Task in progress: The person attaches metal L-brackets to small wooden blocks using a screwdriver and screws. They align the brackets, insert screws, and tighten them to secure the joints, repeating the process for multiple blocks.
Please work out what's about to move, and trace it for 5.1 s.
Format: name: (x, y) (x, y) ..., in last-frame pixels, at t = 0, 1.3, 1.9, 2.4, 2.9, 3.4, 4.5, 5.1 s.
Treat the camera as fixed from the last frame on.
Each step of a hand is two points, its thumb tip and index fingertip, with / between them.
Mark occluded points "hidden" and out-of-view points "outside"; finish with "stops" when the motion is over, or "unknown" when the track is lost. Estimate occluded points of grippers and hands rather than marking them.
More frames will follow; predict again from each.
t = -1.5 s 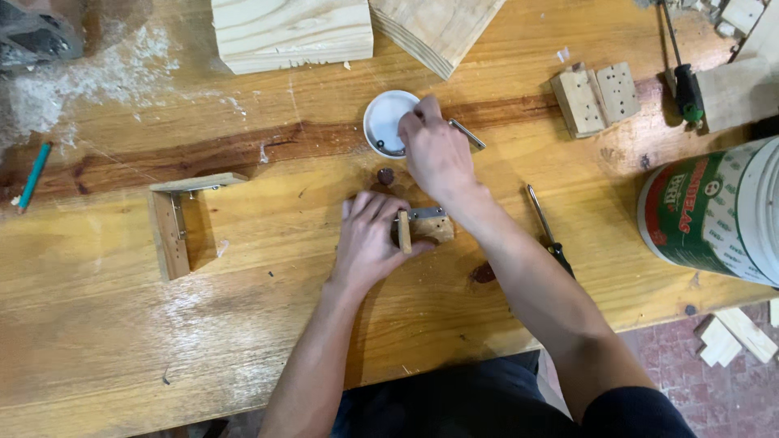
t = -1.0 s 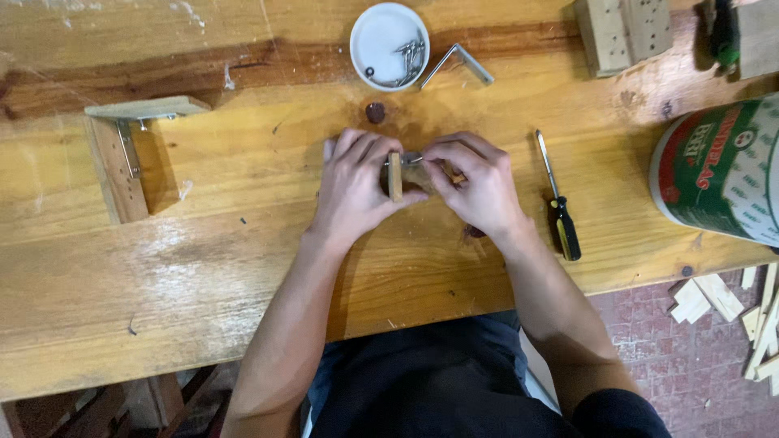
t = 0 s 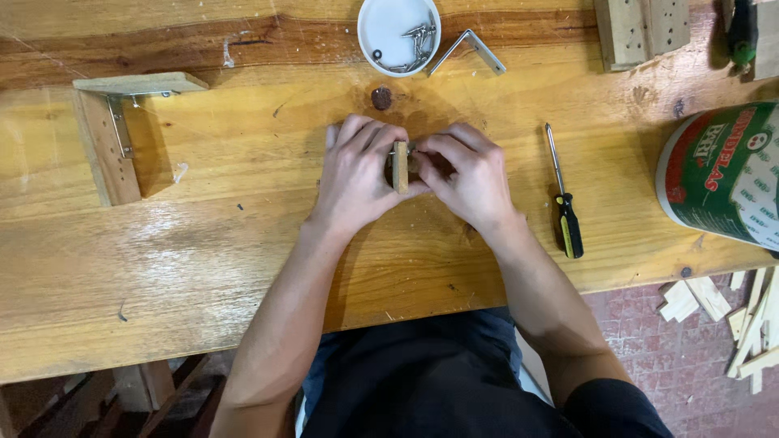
wooden blocks with metal L-bracket: (403, 167) (411, 165) (422, 167) (427, 155) (417, 165) (440, 168) (431, 169) (436, 172)
black and yellow screwdriver: (562, 196) (562, 196) (562, 196) (562, 196) (562, 196) (562, 196) (485, 233) (479, 236)
small silver screw: (413, 150) (419, 152) (435, 153) (438, 156) (429, 163) hidden (434, 165) (443, 172)
left hand: (425, 186)/(407, 147) (430, 189)/(409, 150) (437, 200)/(436, 141) (441, 236)/(429, 119) (419, 162)/(422, 146) (424, 170)/(440, 151) (421, 167)/(428, 151) (436, 167)/(435, 155)
right hand: (418, 153)/(420, 149) (431, 162)/(433, 139) (445, 159)/(447, 140) (442, 150)/(450, 138) (438, 151)/(442, 131) (544, 208)/(551, 202) (504, 249)/(496, 230) (479, 250)/(492, 237)

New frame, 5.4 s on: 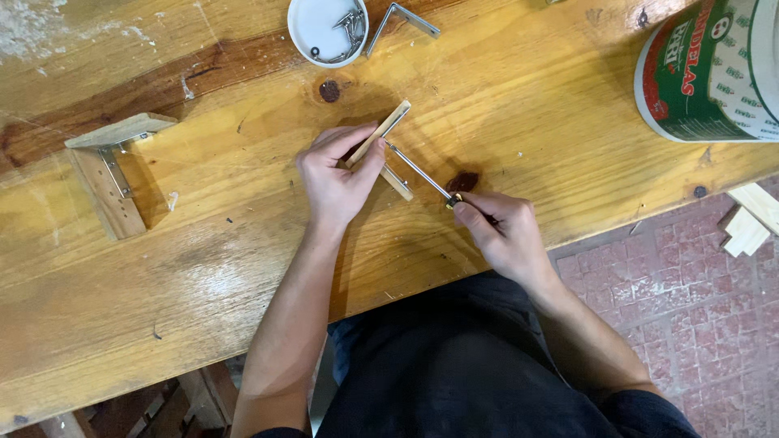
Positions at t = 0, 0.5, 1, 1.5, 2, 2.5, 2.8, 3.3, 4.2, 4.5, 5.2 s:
black and yellow screwdriver: (448, 197) (449, 197) (446, 198) (444, 198) (445, 198) (446, 194) (435, 200) (439, 195) (432, 199) (448, 193) (432, 90)
left hand: (381, 141)/(379, 129) (383, 139)/(377, 130) (379, 140)/(376, 130) (378, 136)/(375, 126) (377, 137)/(375, 127) (379, 138)/(377, 129) (375, 136)/(373, 128) (374, 133)/(374, 126) (371, 137)/(369, 126) (374, 135)/(372, 124) (372, 128)/(374, 122)
right hand: (458, 200)/(457, 220) (453, 207)/(459, 198) (449, 211)/(462, 196) (448, 202)/(450, 190) (452, 200)/(451, 198) (448, 209)/(457, 200) (444, 201)/(435, 216) (446, 200)/(448, 197) (433, 203)/(423, 190) (444, 208)/(445, 190) (397, 116)/(422, 97)

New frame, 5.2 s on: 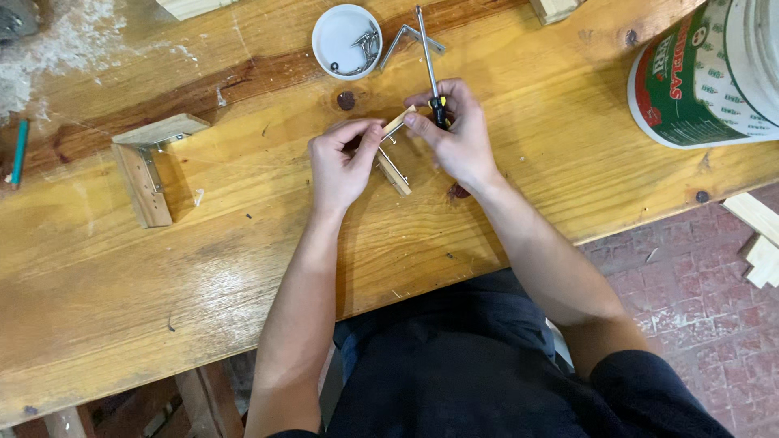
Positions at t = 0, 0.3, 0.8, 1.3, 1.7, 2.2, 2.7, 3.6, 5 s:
black and yellow screwdriver: (436, 95) (434, 96) (444, 129) (433, 201) (433, 199) (431, 201) (429, 204) (441, 192) (521, 143)
right hand: (404, 116)/(427, 100) (402, 119)/(424, 100) (436, 145)/(438, 130) (436, 212)/(427, 192) (439, 210)/(431, 193) (432, 209)/(427, 193) (430, 212)/(422, 198) (434, 200)/(443, 194) (523, 156)/(524, 142)

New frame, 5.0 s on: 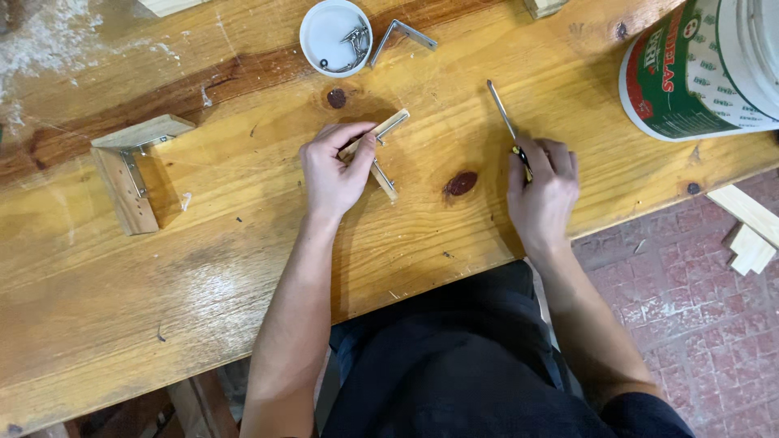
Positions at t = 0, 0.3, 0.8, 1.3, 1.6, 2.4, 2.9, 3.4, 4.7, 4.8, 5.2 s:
wooden blocks with metal L-bracket: (379, 146) (377, 146) (376, 142) (375, 144) (379, 161) (387, 171) (392, 172) (390, 173) (353, 130) (351, 130) (353, 136)
left hand: (371, 135)/(377, 125) (371, 137)/(376, 126) (367, 133)/(375, 122) (379, 129)/(380, 118) (370, 136)/(379, 125) (381, 143)/(385, 128) (386, 145)/(391, 129) (387, 142)/(392, 129) (334, 109)/(333, 92) (334, 108)/(332, 92) (334, 115)/(329, 101)
right hand: (517, 154)/(519, 140) (508, 141)/(518, 123) (406, 109)/(399, 105) (399, 115)/(394, 106) (397, 120)/(388, 112) (394, 126)/(386, 116) (392, 122)/(389, 119) (389, 123)/(387, 122) (350, 41)/(342, 39) (349, 45)/(342, 44) (331, 10)/(324, 8)

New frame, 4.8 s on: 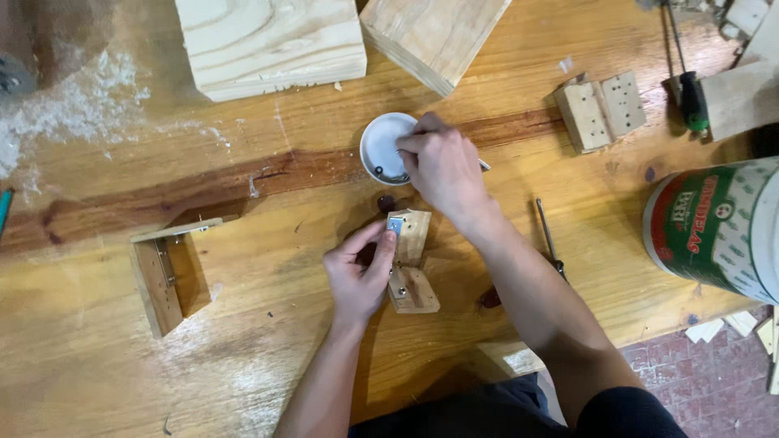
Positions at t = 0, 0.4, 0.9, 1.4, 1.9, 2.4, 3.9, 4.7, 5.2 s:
wooden blocks with metal L-bracket: (409, 258) (405, 255) (411, 266) (412, 279) (406, 280) (410, 275) (446, 293) (436, 281) (427, 281)
black and yellow screwdriver: (554, 257) (554, 257) (554, 257) (554, 257) (554, 257) (554, 257) (554, 257) (502, 291) (483, 295)
small silver screw: hidden hidden (415, 244) (409, 263) (408, 258) (411, 249) (466, 280) (451, 263) (444, 260)
left hand: (393, 232)/(395, 218) (389, 233)/(384, 215) (397, 243)/(399, 232) (393, 256)/(399, 246) (394, 259)/(397, 247) (402, 260)/(402, 247) (453, 277)/(460, 268) (438, 267)/(441, 255) (430, 262)/(434, 247)
right hand: (406, 157)/(399, 154) (406, 142)/(400, 140) (419, 241)/(423, 251) (411, 264)/(410, 273) (413, 260)/(412, 264) (421, 249)/(420, 257) (559, 315)/(561, 312) (518, 326)/(531, 301) (490, 323)/(499, 307)

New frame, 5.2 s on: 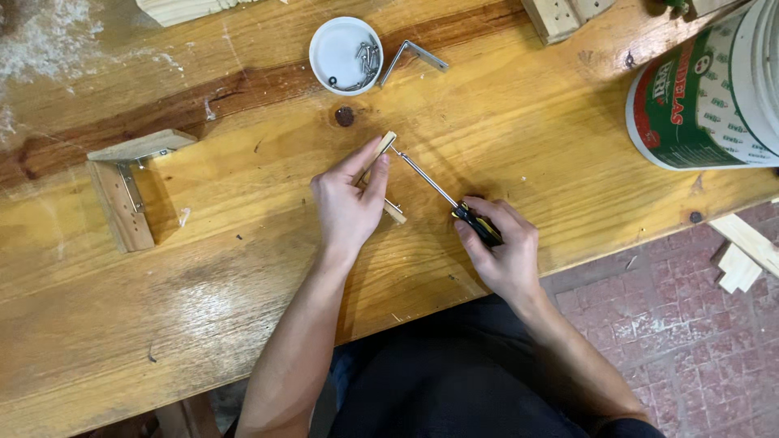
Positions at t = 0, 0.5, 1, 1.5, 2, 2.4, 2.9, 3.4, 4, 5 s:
black and yellow screwdriver: (456, 207) (456, 208) (452, 212) (451, 212) (446, 212) (447, 215) (454, 209) (453, 212) (451, 208) (473, 204)
right hand: (456, 220)/(462, 202) (456, 219)/(462, 203) (448, 237)/(467, 207) (452, 216)/(451, 214) (445, 221)/(440, 205) (453, 218)/(439, 207) (451, 218)/(459, 207) (449, 222)/(458, 208) (446, 220)/(453, 202) (465, 214)/(470, 200)

